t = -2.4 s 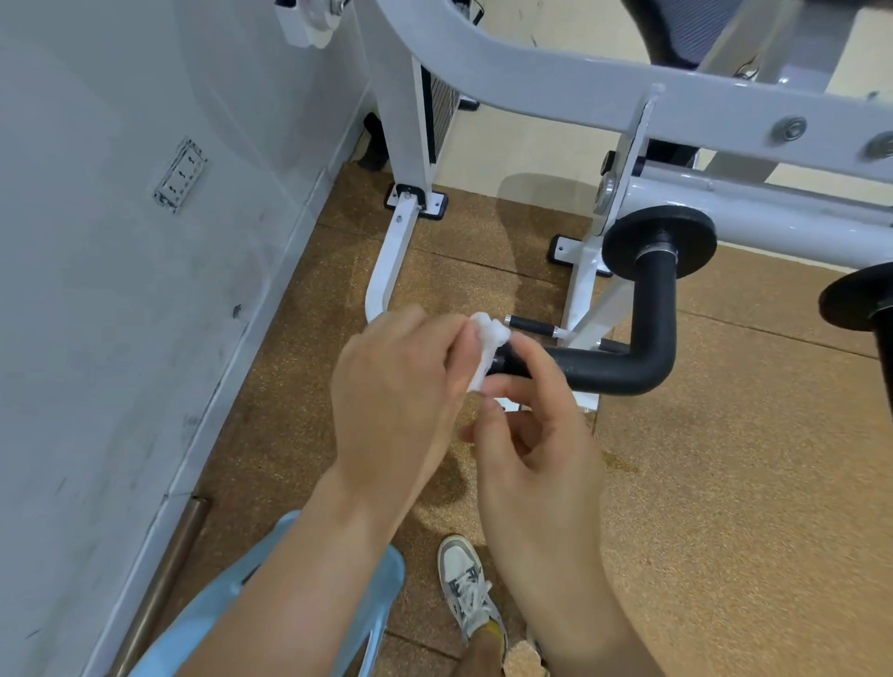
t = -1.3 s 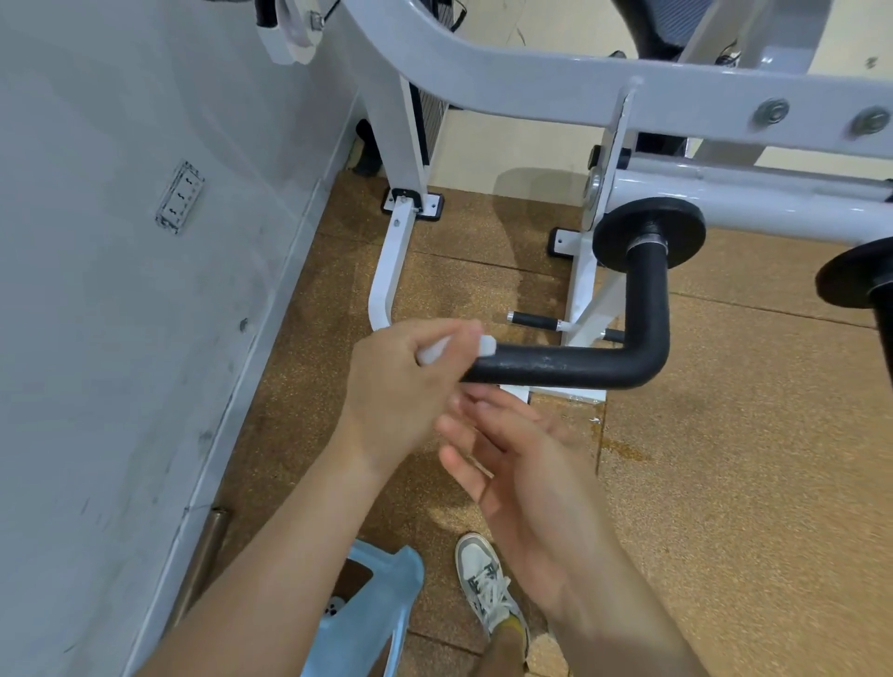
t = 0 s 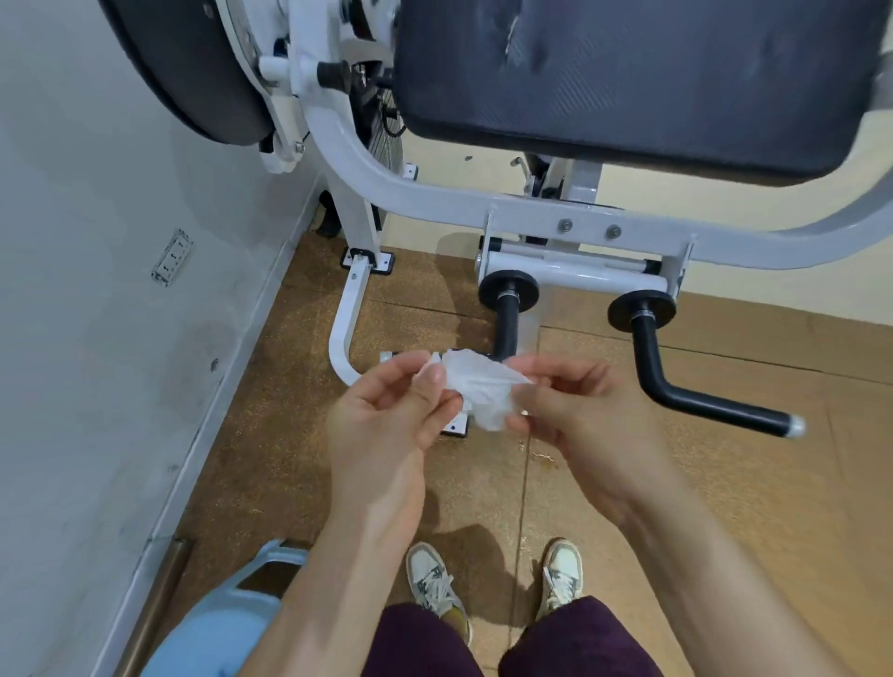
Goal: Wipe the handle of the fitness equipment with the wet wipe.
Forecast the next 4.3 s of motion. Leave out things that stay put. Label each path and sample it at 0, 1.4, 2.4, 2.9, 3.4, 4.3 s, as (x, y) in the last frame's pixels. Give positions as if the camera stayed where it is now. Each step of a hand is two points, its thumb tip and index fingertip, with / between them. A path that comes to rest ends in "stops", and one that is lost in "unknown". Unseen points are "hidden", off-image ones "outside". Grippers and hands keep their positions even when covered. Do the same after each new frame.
white wet wipe: (481, 387) outside (790, 430) (782, 431) (789, 423) (749, 417)
left hand: (441, 373)/(437, 359) outside (796, 443)/(795, 430) (797, 440)/(804, 430) (799, 434)/(801, 423) (768, 418)/(764, 407)
right hand: (508, 397)/(500, 372) outside (800, 433)/(782, 426) (777, 419)/(783, 431) (795, 421)/(788, 426) (735, 409)/(736, 412)

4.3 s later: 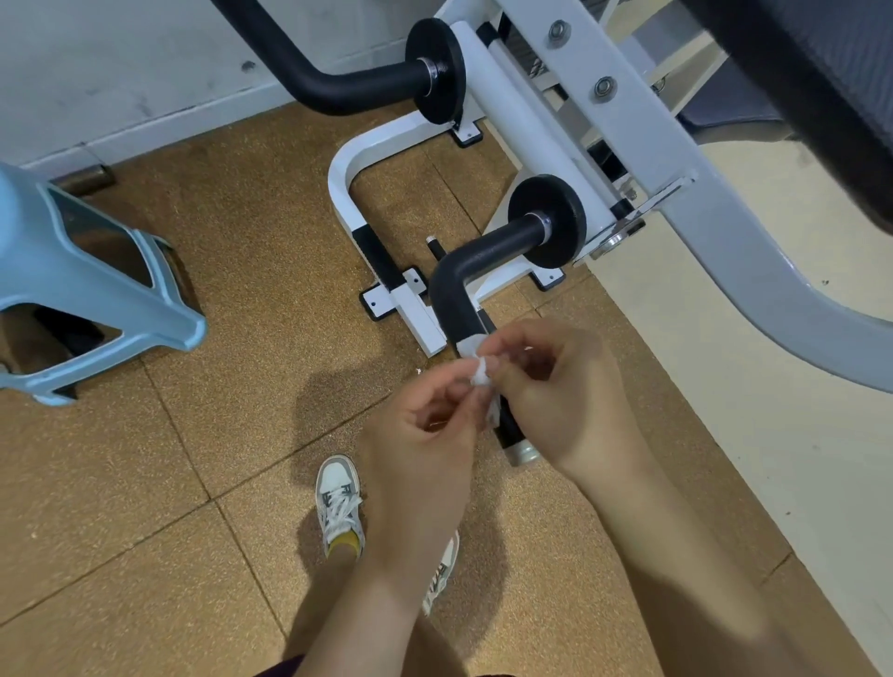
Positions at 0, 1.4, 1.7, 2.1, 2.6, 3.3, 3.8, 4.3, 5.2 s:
white wet wipe: (479, 367) (474, 333) (466, 325) (446, 302) (450, 285) (473, 244) (480, 269) (548, 220) (531, 210)
left hand: (495, 387)/(495, 356) (479, 358)/(479, 320) (466, 355)/(473, 300) (429, 309)/(447, 285) (440, 260)/(441, 247) (460, 243)/(474, 226) (470, 260)/(509, 224) (550, 218)/(541, 222) (542, 191)/(535, 211)
right hand: (485, 357)/(475, 354) (472, 323)/(473, 299) (475, 323)/(458, 316) (454, 310)/(441, 298) (467, 321)/(438, 259) (479, 290)/(451, 259) (502, 274)/(491, 239) (522, 272)/(528, 215) (540, 255)/(549, 224)

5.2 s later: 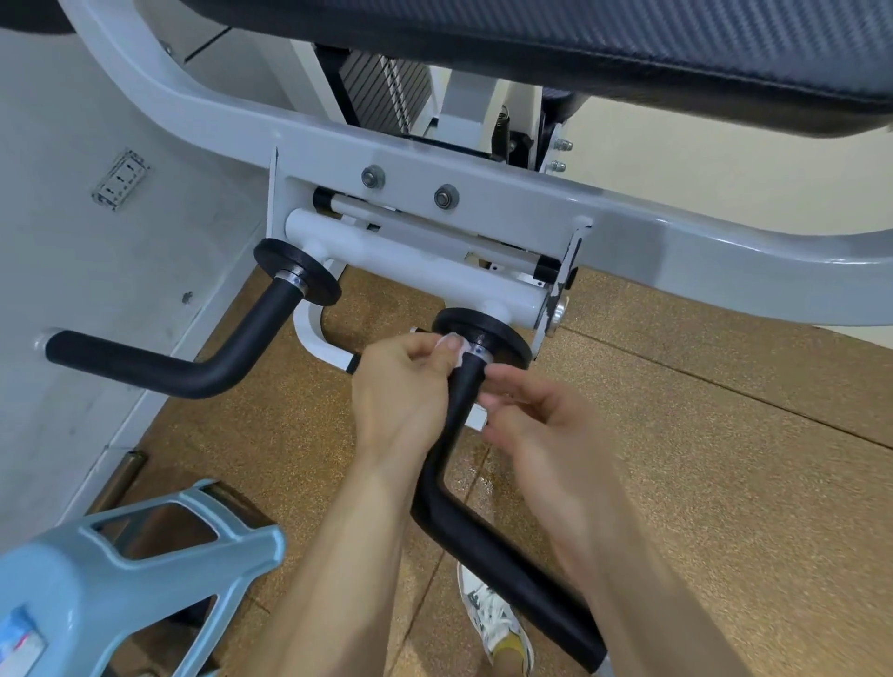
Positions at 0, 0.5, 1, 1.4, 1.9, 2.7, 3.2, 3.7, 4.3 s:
white wet wipe: (456, 349) (448, 350) (445, 360) (447, 370) (408, 446) (399, 460) (395, 488) (407, 524) (435, 560)
left hand: (454, 328)/(461, 345) (455, 337)/(469, 364) (447, 353)/(448, 366) (445, 367)/(456, 352) (404, 439)/(418, 424) (392, 460)/(393, 453) (381, 477)/(396, 477) (387, 503)/(418, 480) (413, 531)/(449, 511)
right hand: (491, 404)/(480, 364) (484, 399)/(465, 353) (453, 466)/(416, 399) (442, 523)/(418, 478) (329, 544)/(330, 496) (379, 475)/(392, 442) (371, 481)/(384, 447) (399, 515)/(417, 478) (412, 533)/(409, 509)

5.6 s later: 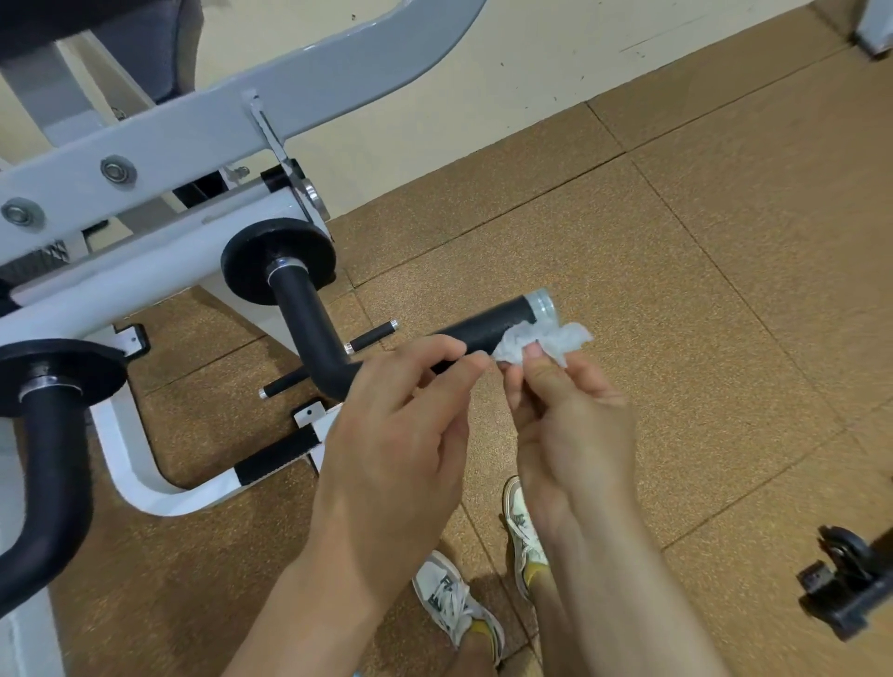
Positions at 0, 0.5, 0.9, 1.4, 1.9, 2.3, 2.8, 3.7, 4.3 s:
white wet wipe: (541, 342) (553, 299) (548, 284) (514, 294) (506, 295) (499, 296) (466, 330) (355, 355) (308, 312)
left hand: (453, 389)/(471, 350) (506, 344)/(519, 312) (528, 248)/(530, 233) (503, 267)/(541, 282) (554, 251)/(540, 294) (481, 292)/(486, 276) (426, 349)/(406, 304) (356, 368)/(291, 298) (336, 364)/(292, 301)
right hand: (521, 351)/(522, 337) (559, 307)/(527, 298) (538, 286)/(508, 294) (535, 275)/(515, 277) (568, 261)/(539, 262) (510, 265)/(462, 261) (434, 327)/(421, 328) (359, 367)/(337, 367) (323, 302)/(309, 311)

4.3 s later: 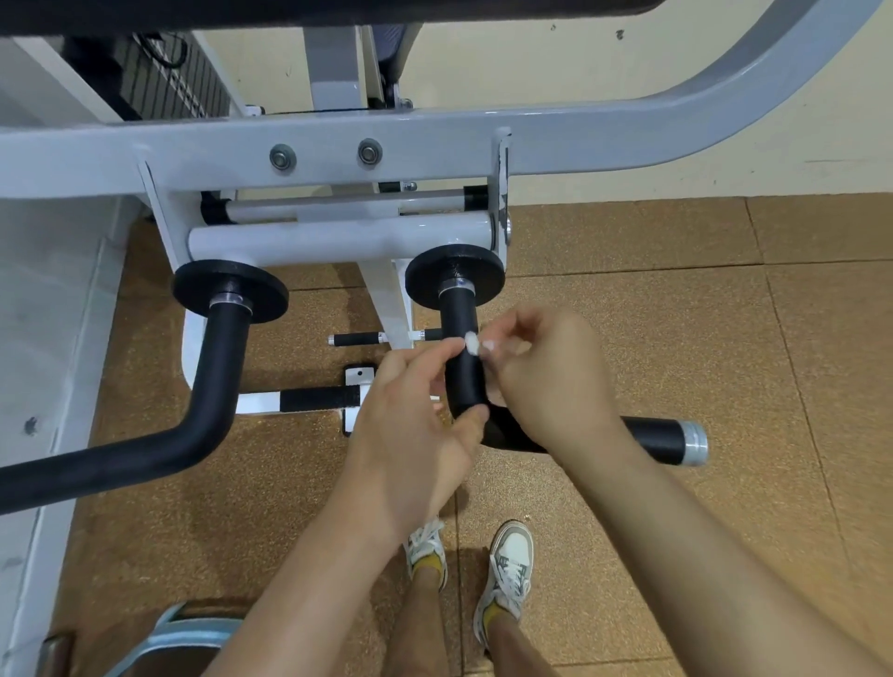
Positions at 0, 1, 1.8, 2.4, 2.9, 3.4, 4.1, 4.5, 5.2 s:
white wet wipe: (474, 343) (482, 298) (456, 280) (447, 288) (452, 290) (663, 284) hidden hidden hidden
left hand: (484, 403)/(466, 329) (447, 326)/(476, 310) (423, 311)/(429, 278) (440, 278)/(458, 303) (452, 278)/(452, 280) (682, 306)/(722, 267) unknown
right hand: (489, 339)/(479, 345) (470, 294)/(471, 298) (422, 331)/(412, 297) (459, 315)/(445, 289) (481, 307)/(454, 277) (689, 284)/(680, 241) unknown

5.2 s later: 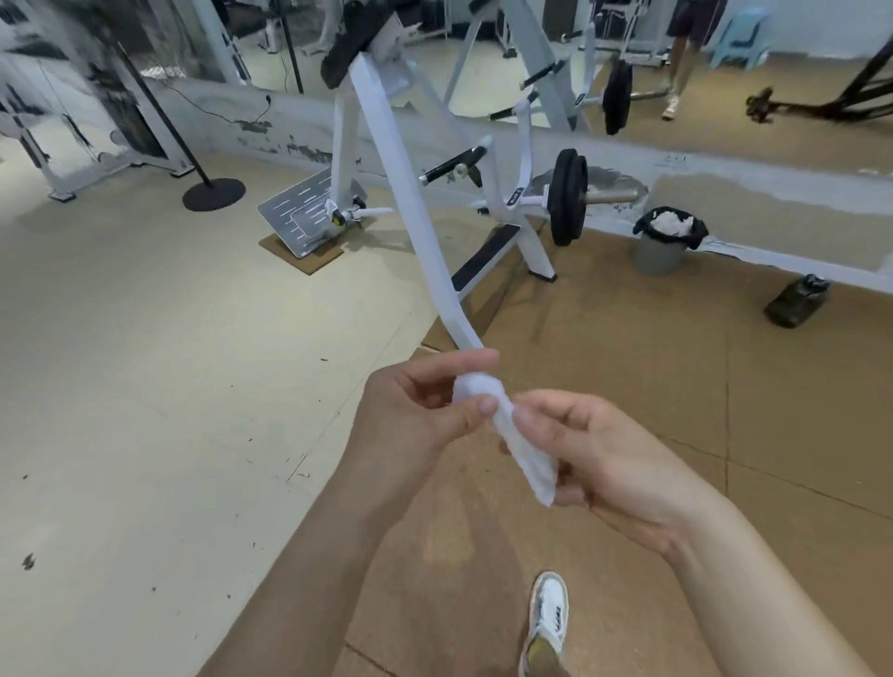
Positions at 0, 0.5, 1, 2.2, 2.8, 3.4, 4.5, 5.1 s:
white wet wipe: (511, 430) (552, 186) (491, 114) (464, 157) (457, 158) (465, 153) (470, 149) (473, 149)
left hand: (501, 408)/(498, 360) (519, 186)/(516, 188) (488, 110)/(486, 100) (460, 160)/(463, 155) (457, 161)/(457, 151) (464, 149)/(463, 145) (469, 147)/(470, 149) (474, 148)/(479, 153)
right hand: (498, 417)/(494, 444) (562, 180)/(550, 187) (491, 109)/(480, 110) (463, 151)/(458, 155) (460, 153)/(461, 159) (466, 159)/(461, 149) (475, 160)/(471, 152) (475, 155)/(472, 145)

